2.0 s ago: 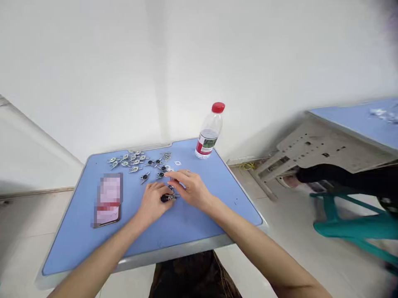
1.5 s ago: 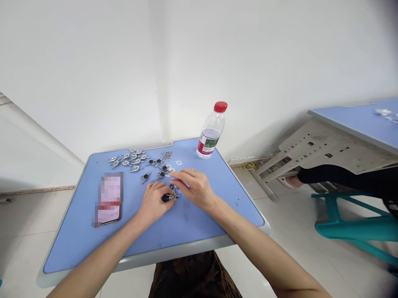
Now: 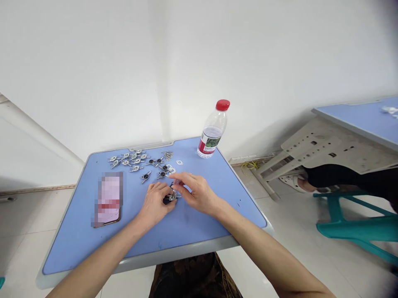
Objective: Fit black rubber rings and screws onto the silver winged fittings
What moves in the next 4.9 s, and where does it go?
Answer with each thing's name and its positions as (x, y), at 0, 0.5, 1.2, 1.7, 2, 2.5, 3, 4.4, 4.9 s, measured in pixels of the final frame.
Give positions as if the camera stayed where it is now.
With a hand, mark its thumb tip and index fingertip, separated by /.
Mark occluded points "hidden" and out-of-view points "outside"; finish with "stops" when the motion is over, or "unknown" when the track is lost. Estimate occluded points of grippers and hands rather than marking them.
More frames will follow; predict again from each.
right hand: (176, 184)/(168, 179) (172, 188)/(164, 181) (175, 188)/(161, 177) (176, 186)/(162, 177) (181, 181)/(169, 169) (180, 181)/(168, 172) stops

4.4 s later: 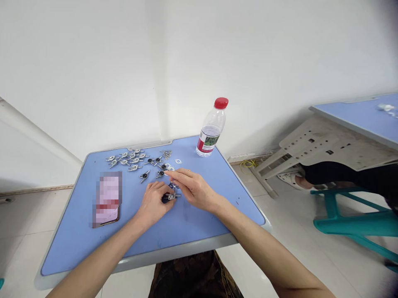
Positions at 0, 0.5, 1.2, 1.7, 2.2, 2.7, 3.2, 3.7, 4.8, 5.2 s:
right hand: (176, 181)/(164, 174) (175, 180)/(165, 172) (174, 183)/(166, 174) (174, 187)/(164, 179) (176, 186)/(167, 182) (170, 187)/(176, 189) (177, 186)/(165, 177) (174, 187)/(177, 189) (179, 186)/(169, 183) (177, 185)/(174, 186)

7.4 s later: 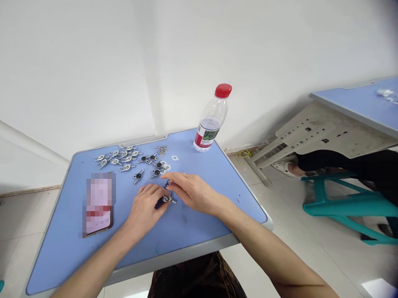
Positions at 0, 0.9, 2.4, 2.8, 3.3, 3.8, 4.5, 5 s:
right hand: (171, 185)/(161, 178) (178, 189)/(173, 191) (185, 181)/(183, 180) (184, 182)/(181, 182) (177, 192)/(176, 194) (175, 194)/(173, 196) (176, 195)/(175, 200) (178, 174)/(172, 168)

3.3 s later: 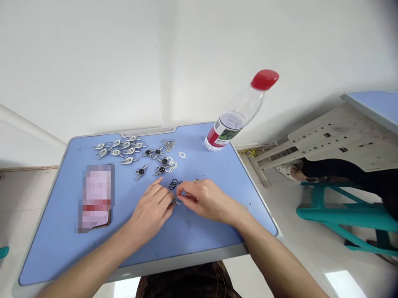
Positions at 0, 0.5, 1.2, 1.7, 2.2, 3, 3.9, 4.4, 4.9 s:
small thin metal screwdriver: hidden hidden hidden hidden (193, 192) (179, 191) (177, 195) (177, 196) (177, 198)
right hand: (182, 195)/(181, 197) (179, 196)/(176, 197) (181, 198)/(179, 202) (187, 178)/(179, 169) (188, 173)/(183, 175) (181, 182)/(179, 185) (178, 189)/(173, 186) (180, 187)/(169, 180) (176, 189)/(169, 185)

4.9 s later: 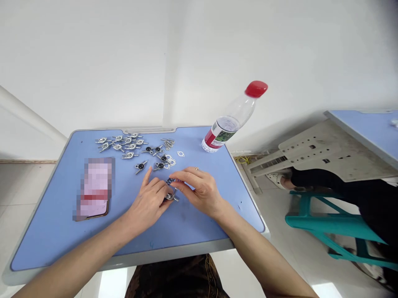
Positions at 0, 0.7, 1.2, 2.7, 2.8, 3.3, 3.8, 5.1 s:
right hand: (175, 182)/(169, 177) (181, 185)/(165, 177) (175, 183)/(175, 183) (176, 186)/(169, 182) (180, 186)/(168, 179) (179, 185)/(177, 189) (175, 183)/(179, 184) (173, 189)/(169, 187)

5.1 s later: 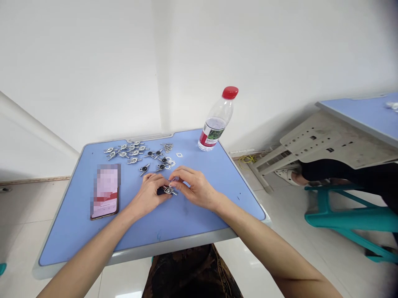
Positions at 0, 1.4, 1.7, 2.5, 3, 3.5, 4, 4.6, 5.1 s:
right hand: (173, 182)/(170, 182) (177, 179)/(164, 175) (176, 176)/(169, 177) (177, 176)/(171, 176) (171, 183)/(163, 183) (170, 184)/(160, 183) (169, 184)/(158, 185) (166, 184)/(155, 179) (169, 181)/(161, 181)

